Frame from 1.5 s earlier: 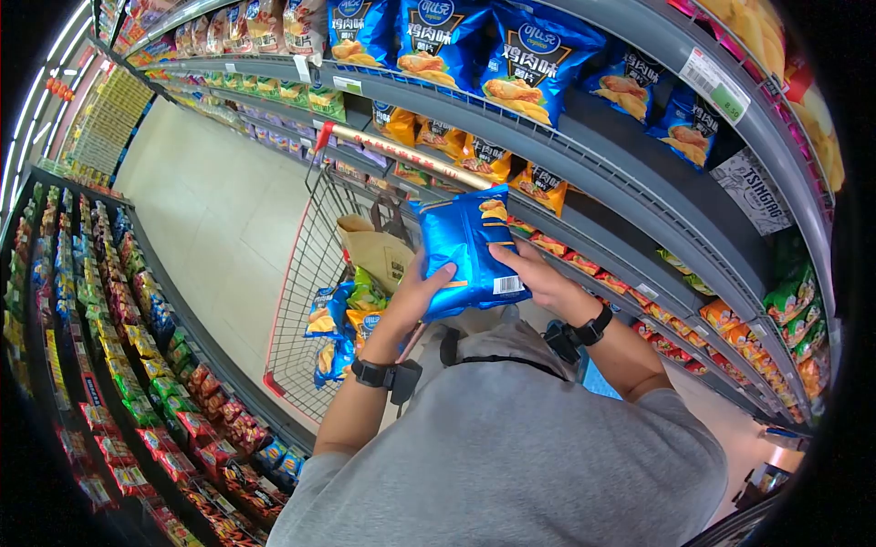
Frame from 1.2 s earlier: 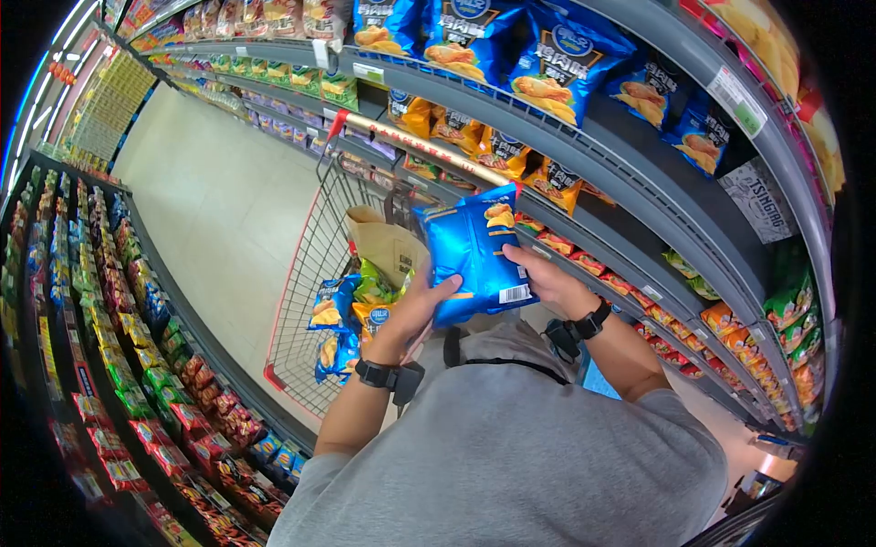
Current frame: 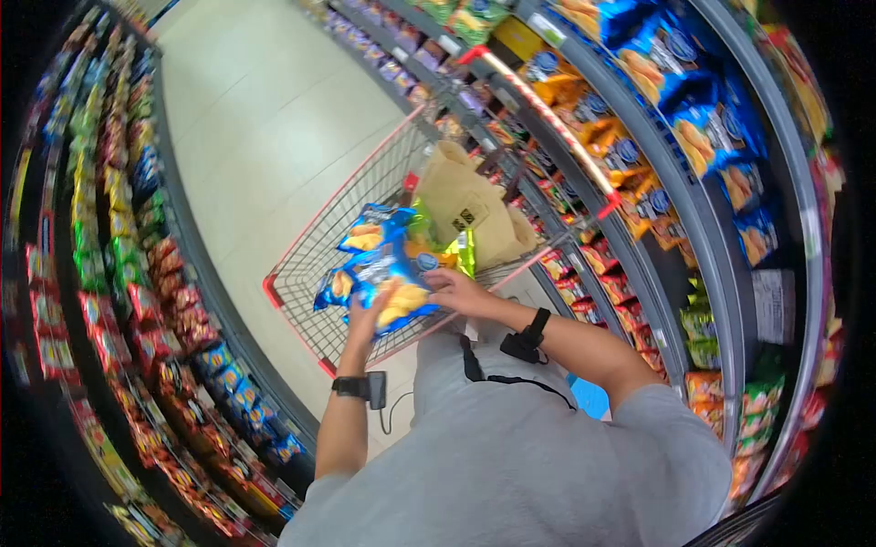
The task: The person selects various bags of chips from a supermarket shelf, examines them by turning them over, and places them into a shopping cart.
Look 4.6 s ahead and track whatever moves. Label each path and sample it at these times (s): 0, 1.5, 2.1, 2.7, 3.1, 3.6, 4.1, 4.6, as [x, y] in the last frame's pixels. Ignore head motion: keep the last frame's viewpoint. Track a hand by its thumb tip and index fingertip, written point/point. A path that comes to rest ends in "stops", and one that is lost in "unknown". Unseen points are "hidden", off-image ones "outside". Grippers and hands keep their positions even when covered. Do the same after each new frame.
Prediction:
blue chip bag: [391, 287] [360, 284] stops
yellow chip bag: [646, 208] [654, 230] [678, 260] [609, 283] [546, 286] [562, 287] [571, 297] [544, 270]
left hand: [385, 293]/[370, 287] [659, 203]/[656, 193] [670, 260]/[675, 235] [600, 301]/[595, 252] [536, 277]/[527, 254] [545, 290]/[535, 235] [562, 304]/[571, 248] [515, 248]/[516, 235]
right hand: [430, 299]/[427, 274] [667, 230]/[665, 224] [672, 277]/[675, 265] [622, 311]/[618, 288] [560, 302]/[568, 257] [587, 262]/[569, 250] [591, 267]/[562, 262] [584, 275]/[580, 252]

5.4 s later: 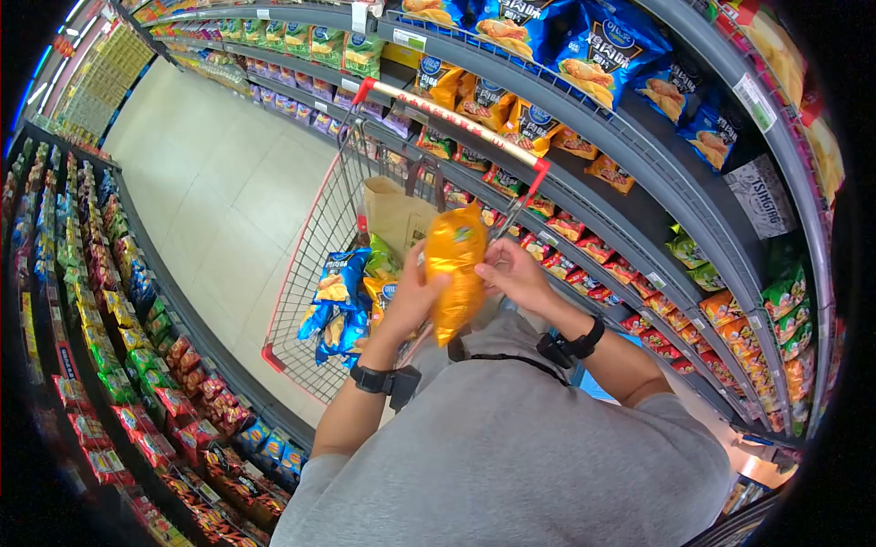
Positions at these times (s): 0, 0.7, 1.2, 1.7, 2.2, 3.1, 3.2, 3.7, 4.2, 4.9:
yellow chip bag: [454, 271] [454, 270] [448, 272] [422, 259] [420, 274] [391, 240] stops
blue chip bag: [710, 137] [710, 137] [710, 137] [710, 137] [710, 137] [710, 137] [710, 137] [713, 150] [708, 159] [706, 164]
left hand: [448, 273]/[434, 245] [423, 255]/[442, 253] [409, 262]/[426, 258] [388, 280]/[396, 269] [380, 286]/[387, 281] [529, 247]/[534, 238] [563, 236]/[568, 224] [722, 153]/[717, 127] [729, 150]/[718, 132] [736, 161]/[724, 138]
right hand: [479, 270]/[484, 259] [472, 249]/[454, 252] [454, 254]/[439, 257] [434, 266]/[427, 246] [425, 278]/[428, 266] [592, 253]/[582, 244] [625, 246]/[618, 232] [743, 173]/[742, 164] [737, 166]/[736, 160] [732, 185]/[736, 168]

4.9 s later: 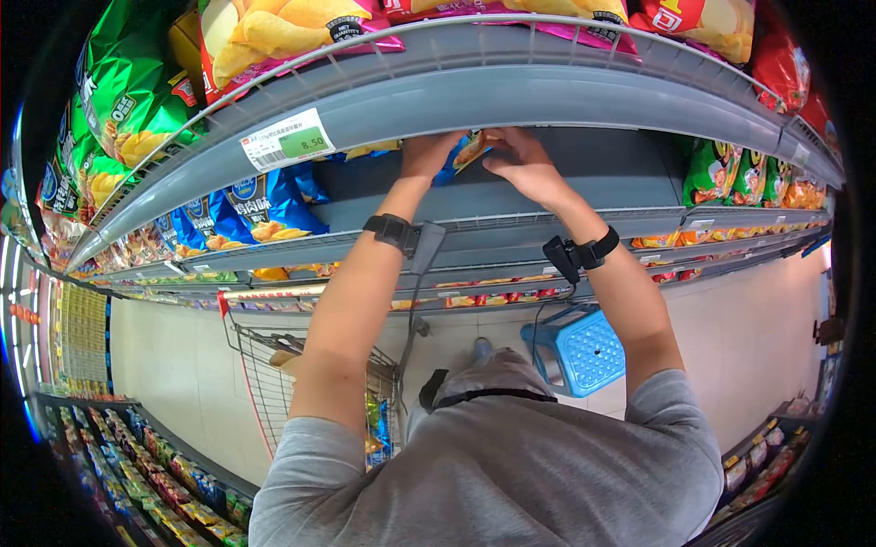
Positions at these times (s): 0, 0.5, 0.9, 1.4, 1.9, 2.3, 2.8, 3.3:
blue chip bag: [463, 153] [484, 214] [414, 315] [346, 396] [335, 394] [313, 412] [371, 407] [411, 380]
left hand: [472, 125]/[449, 109] [467, 218]/[451, 185] [391, 333]/[375, 308] [319, 410]/[314, 397] [313, 438]/[295, 420] [297, 435]/[291, 421] [346, 432]/[331, 394] [377, 382]/[369, 363]
right hand: [486, 160]/[484, 128] [515, 221]/[508, 183] [423, 335]/[423, 299] [337, 415]/[336, 379] [312, 415]/[319, 393] [312, 440]/[300, 410] [355, 407]/[358, 383] [410, 368]/[407, 362]

